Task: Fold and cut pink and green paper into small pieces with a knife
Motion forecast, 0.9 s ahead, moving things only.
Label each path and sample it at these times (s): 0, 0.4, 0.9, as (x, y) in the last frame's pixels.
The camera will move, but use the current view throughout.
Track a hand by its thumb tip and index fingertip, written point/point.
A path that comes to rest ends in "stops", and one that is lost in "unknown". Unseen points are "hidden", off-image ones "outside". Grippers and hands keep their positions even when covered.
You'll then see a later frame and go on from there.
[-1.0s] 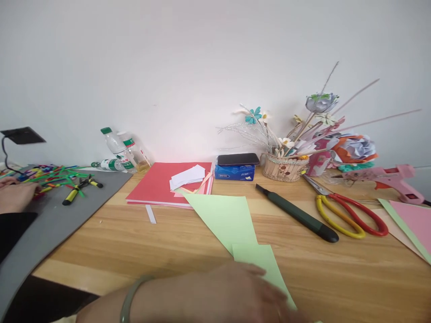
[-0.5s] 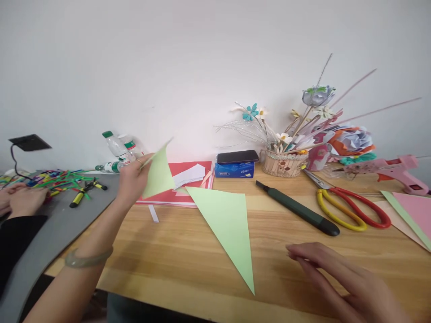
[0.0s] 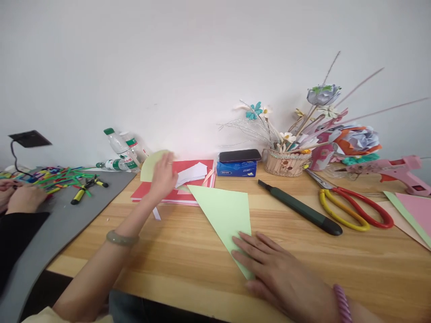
folded light green paper sheet: (228, 221) (247, 243) (253, 244)
left hand: (177, 172)/(175, 157) (235, 227)/(239, 195) (237, 228)/(238, 206)
right hand: (248, 281)/(230, 252) (293, 299)/(267, 270) (324, 276)/(302, 255)

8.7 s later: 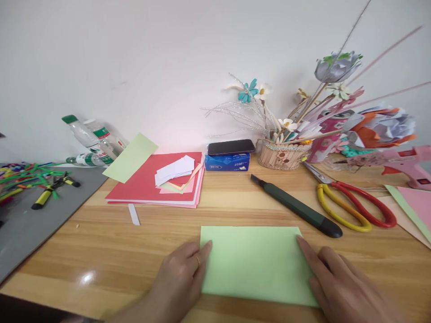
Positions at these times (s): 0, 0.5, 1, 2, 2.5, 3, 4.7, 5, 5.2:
folded light green paper sheet: (256, 264) (245, 235) (244, 239) (245, 238) (243, 234) (241, 237) outside (268, 322) (260, 291)
left hand: (204, 254)/(213, 249) (203, 242)/(220, 242) (236, 232)/(251, 231) (250, 269)/(253, 223) (249, 281)/(268, 252) outside/(233, 285) outside (202, 276)/(203, 276) (208, 237)/(207, 236)

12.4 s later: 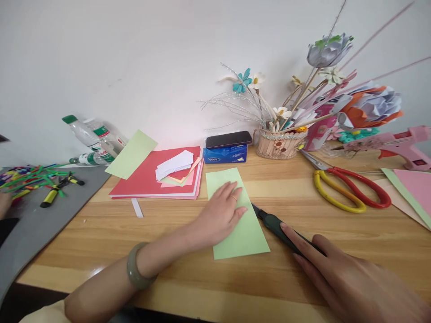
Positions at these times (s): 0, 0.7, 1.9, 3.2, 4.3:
folded light green paper sheet: (236, 215) (236, 216) (232, 225) stops
dark green utility knife: (288, 234) (285, 229) hidden (281, 225) (275, 211)
left hand: (247, 207)/(242, 188) (243, 197)/(237, 177) (247, 208)/(246, 184) (248, 207)/(250, 187) (248, 208)/(250, 186)

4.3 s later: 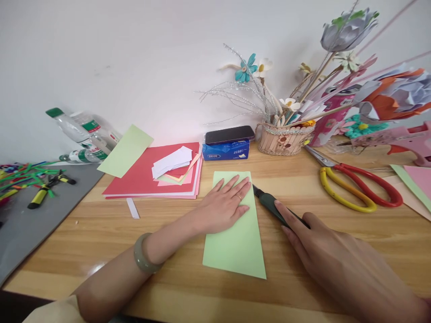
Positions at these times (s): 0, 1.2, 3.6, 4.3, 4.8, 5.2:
folded light green paper sheet: (234, 226) (234, 225) (288, 256) (283, 239) (277, 233) (278, 210)
dark green utility knife: (281, 212) (286, 174) (313, 187) stops
left hand: (251, 208)/(252, 184) (248, 205)/(246, 182) (245, 268)/(267, 258) (261, 229)/(248, 203) (255, 224)/(251, 200) (256, 190)/(242, 189)
right hand: (297, 229)/(278, 201) (292, 185)/(283, 169) (329, 292)/(312, 281) (289, 221)/(284, 204) (280, 208)/(286, 214) (296, 186)/(298, 193)

